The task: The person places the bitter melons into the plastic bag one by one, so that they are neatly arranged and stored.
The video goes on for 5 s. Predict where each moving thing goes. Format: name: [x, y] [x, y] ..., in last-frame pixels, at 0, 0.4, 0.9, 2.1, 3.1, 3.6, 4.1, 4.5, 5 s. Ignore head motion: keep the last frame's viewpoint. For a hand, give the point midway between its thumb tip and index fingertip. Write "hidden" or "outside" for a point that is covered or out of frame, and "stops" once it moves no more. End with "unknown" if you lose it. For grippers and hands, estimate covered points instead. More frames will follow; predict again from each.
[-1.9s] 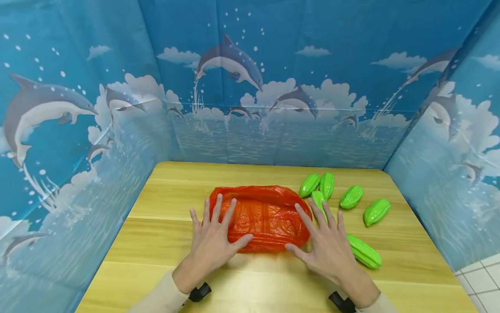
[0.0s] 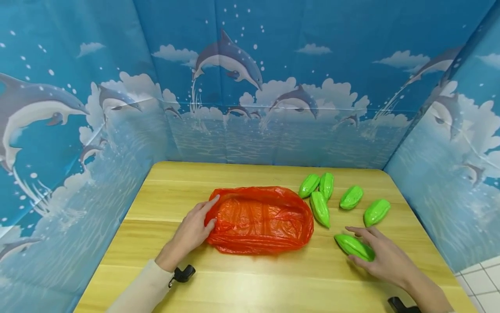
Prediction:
green toy bitter melon: [355, 248] [356, 247] [355, 247] [338, 231] [274, 209] [250, 211] [233, 218] stops
right hand: [352, 243] [355, 245] [354, 244] [336, 223] [275, 199] [252, 201] [236, 208] [236, 212] [244, 212]

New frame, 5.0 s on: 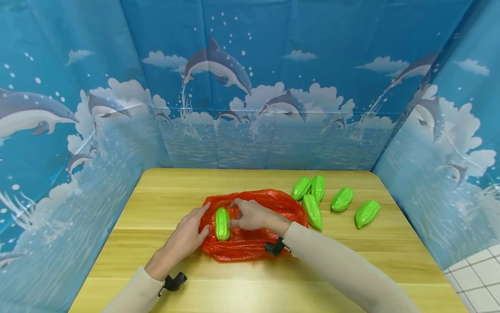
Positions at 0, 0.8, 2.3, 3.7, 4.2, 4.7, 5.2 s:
green toy bitter melon: [312, 211] [312, 211] [312, 211] [318, 206] [321, 207] [327, 205] [330, 200]
right hand: [236, 216] [254, 205] [322, 199] [328, 210] [330, 210] [337, 208] [340, 203]

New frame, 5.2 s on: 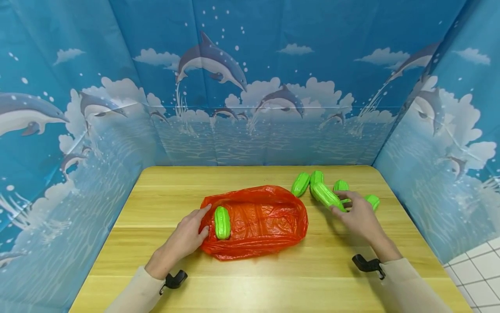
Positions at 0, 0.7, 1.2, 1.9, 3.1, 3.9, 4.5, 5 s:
green toy bitter melon: [328, 197] [333, 191] [332, 189] [323, 186] [297, 190] [266, 201] [250, 216] [244, 221]
right hand: [339, 200] [341, 192] [339, 189] [337, 187] [314, 184] [275, 187] [254, 200] [247, 206]

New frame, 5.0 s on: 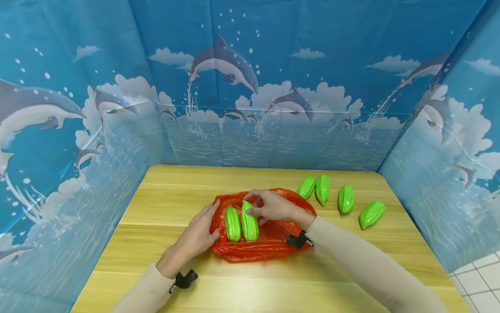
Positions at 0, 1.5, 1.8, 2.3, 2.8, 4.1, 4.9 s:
right hand: [253, 207] [261, 204] [266, 199] [277, 189] [291, 180] [310, 188] [314, 188]

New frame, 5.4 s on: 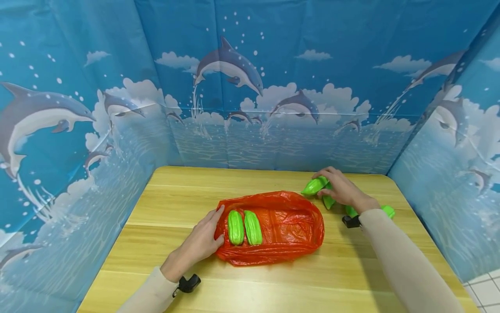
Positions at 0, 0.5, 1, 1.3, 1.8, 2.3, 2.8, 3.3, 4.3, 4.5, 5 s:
green toy bitter melon: [314, 186] [314, 182] [314, 179] [312, 179] [309, 177] [308, 179] [301, 186] [293, 193] [282, 201] [280, 203] [276, 213]
right hand: [323, 186] [323, 182] [322, 181] [321, 180] [318, 178] [316, 178] [308, 185] [300, 190] [289, 196] [287, 199] [282, 207]

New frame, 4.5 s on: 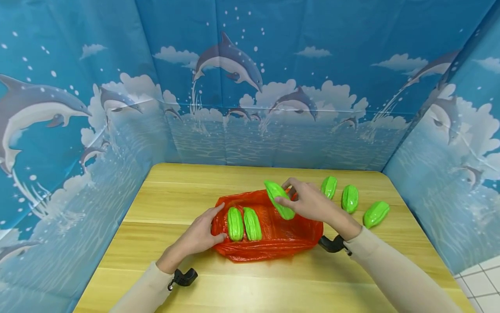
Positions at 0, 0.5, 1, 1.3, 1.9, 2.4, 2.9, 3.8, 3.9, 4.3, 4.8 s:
green toy bitter melon: [279, 200] [275, 210] [272, 216] [271, 219] stops
right hand: [286, 195] [281, 204] [276, 207] [274, 209] [274, 214] [277, 211] [283, 202] [302, 185] [305, 184] [314, 182] [325, 185]

